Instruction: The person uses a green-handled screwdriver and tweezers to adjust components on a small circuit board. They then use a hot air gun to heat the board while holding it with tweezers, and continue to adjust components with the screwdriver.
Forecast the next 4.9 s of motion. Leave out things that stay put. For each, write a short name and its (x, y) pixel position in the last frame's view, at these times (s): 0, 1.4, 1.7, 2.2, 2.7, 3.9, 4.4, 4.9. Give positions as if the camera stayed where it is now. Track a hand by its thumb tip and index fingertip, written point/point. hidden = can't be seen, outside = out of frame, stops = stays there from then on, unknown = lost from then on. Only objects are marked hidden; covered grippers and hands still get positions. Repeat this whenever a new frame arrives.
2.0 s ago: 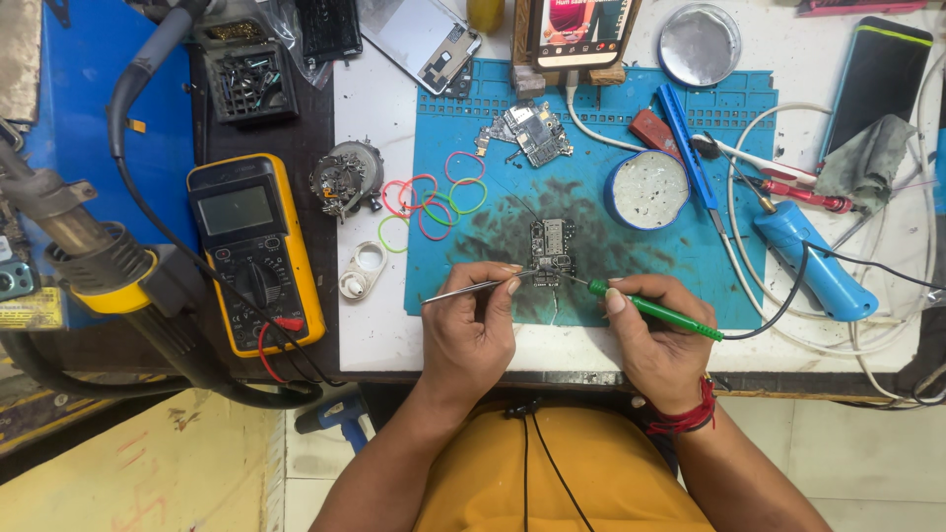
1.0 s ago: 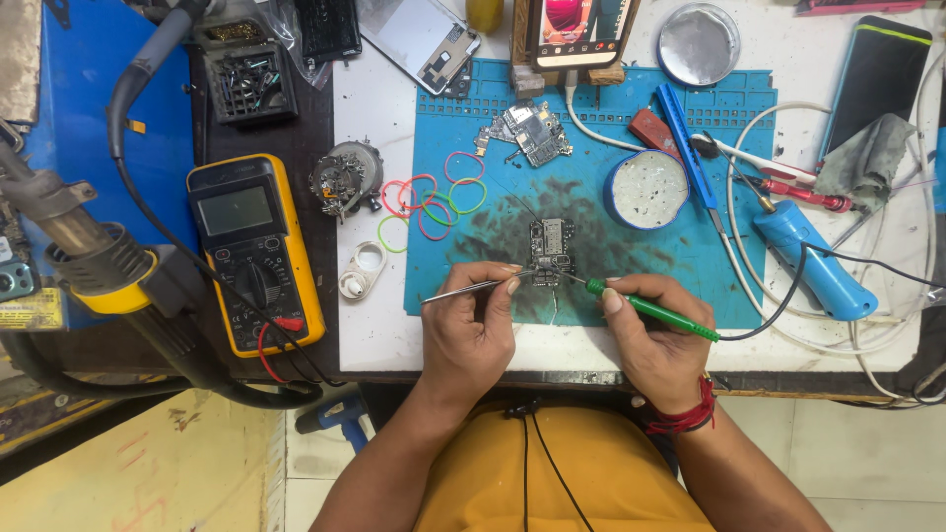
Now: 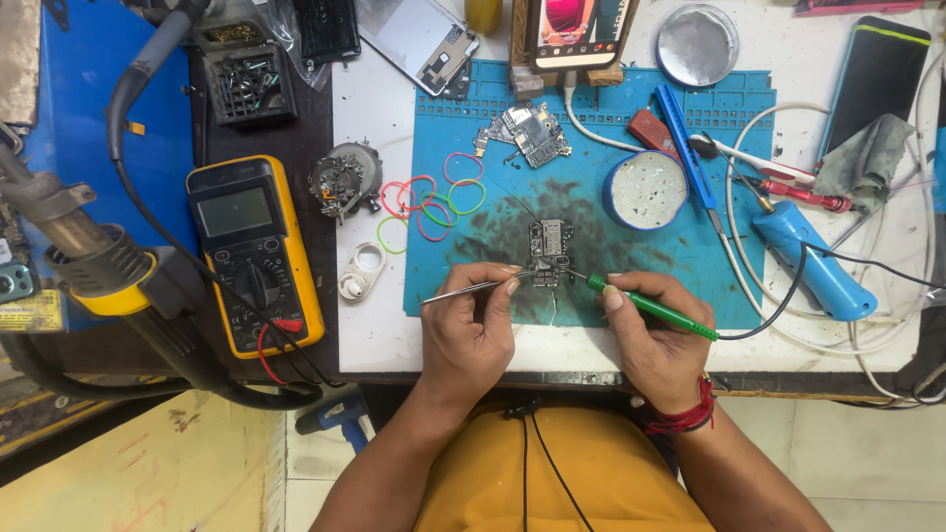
green-handled screwdriver: (639, 301) (623, 300) (588, 267) (603, 282) (633, 323) (626, 324) stops
right hand: (614, 291)/(616, 280) (585, 291)/(602, 258) (553, 289)/(569, 237) (580, 292)/(581, 250) (606, 307)/(612, 296) (598, 307)/(607, 299) stops

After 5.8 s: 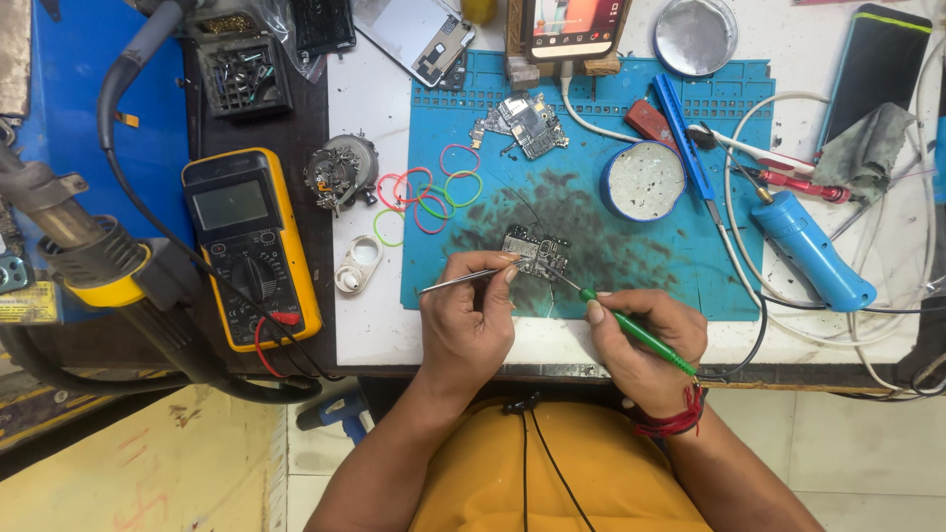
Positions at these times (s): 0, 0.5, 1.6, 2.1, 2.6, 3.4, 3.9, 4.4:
green-handled screwdriver: (625, 324) (794, 410) (618, 322) (619, 334) (618, 333) (618, 333) (624, 333) (617, 316)
metal tweezers: (475, 275) (462, 274) (473, 281) (479, 284) (479, 284) (479, 284) (480, 285) (453, 279)
left hand: (510, 267)/(504, 261) (499, 266)/(493, 259) (512, 273)/(502, 263) (516, 273)/(510, 267) (516, 274)/(510, 267) (516, 274)/(510, 268) (516, 275)/(509, 268) (492, 274)/(479, 260)
right hand: (596, 307)/(605, 300) (699, 365)/(786, 373) (603, 314)/(603, 292) (594, 316)/(603, 307) (593, 315)/(604, 308) (594, 316)/(604, 309) (602, 316)/(611, 308) (590, 310)/(588, 282)

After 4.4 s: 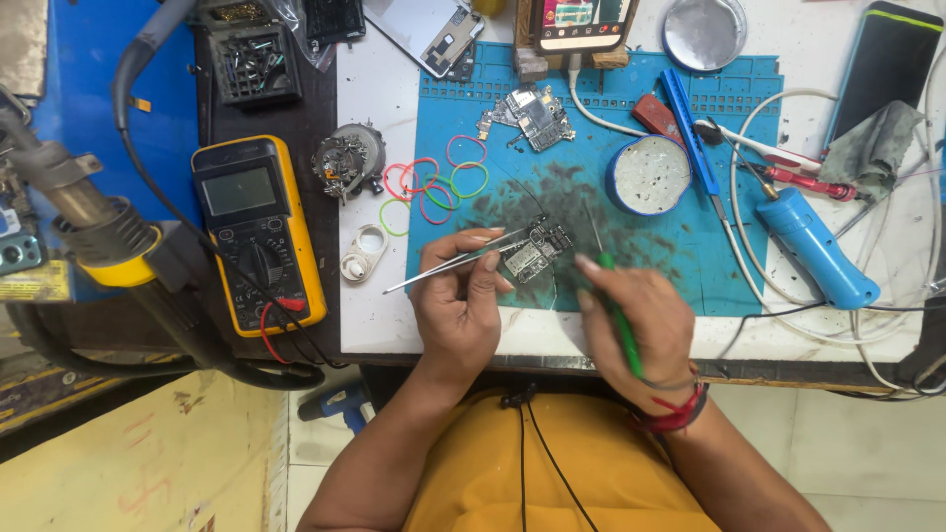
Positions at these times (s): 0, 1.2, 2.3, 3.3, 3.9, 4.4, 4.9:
green-handled screwdriver: (616, 300) (641, 307) (628, 316) stops
metal tweezers: (455, 262) (469, 264) (478, 265) stops
left hand: (494, 257)/(481, 244) (507, 257)/(497, 249) (515, 258)/(506, 251) stops
right hand: (590, 295)/(589, 265) (609, 287)/(620, 281) (592, 293)/(605, 292) stops

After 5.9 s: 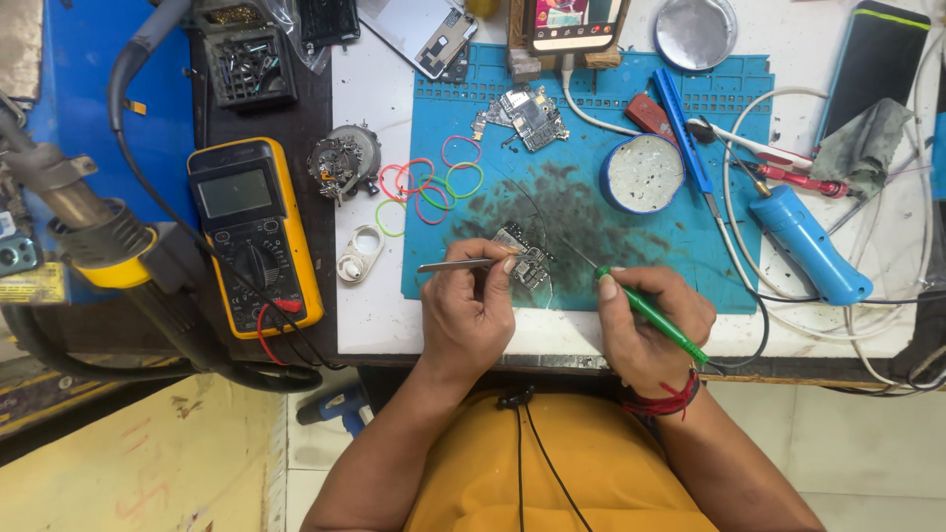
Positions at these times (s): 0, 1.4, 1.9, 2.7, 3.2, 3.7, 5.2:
green-handled screwdriver: (640, 304) (666, 182) (661, 179) (662, 186) (666, 217) (631, 328) (620, 326)
metal tweezers: (470, 263) (553, 210) (588, 191) (510, 218) (465, 279) (472, 292) (471, 293)
round blue tin of white paste: (643, 173) (617, 195) (620, 193) (613, 176) stops
left hand: (508, 257)/(501, 252) (577, 204)/(578, 184) (612, 184)/(618, 165) (546, 218)/(544, 199) (505, 272)/(497, 257) (508, 277)/(505, 267) (508, 276)/(502, 267)
right hand: (608, 277)/(616, 275) (573, 226)/(658, 141) (583, 218)/(654, 140) (578, 219)/(663, 135) (651, 229)/(680, 163) (603, 306)/(614, 297) (589, 305)/(602, 300)

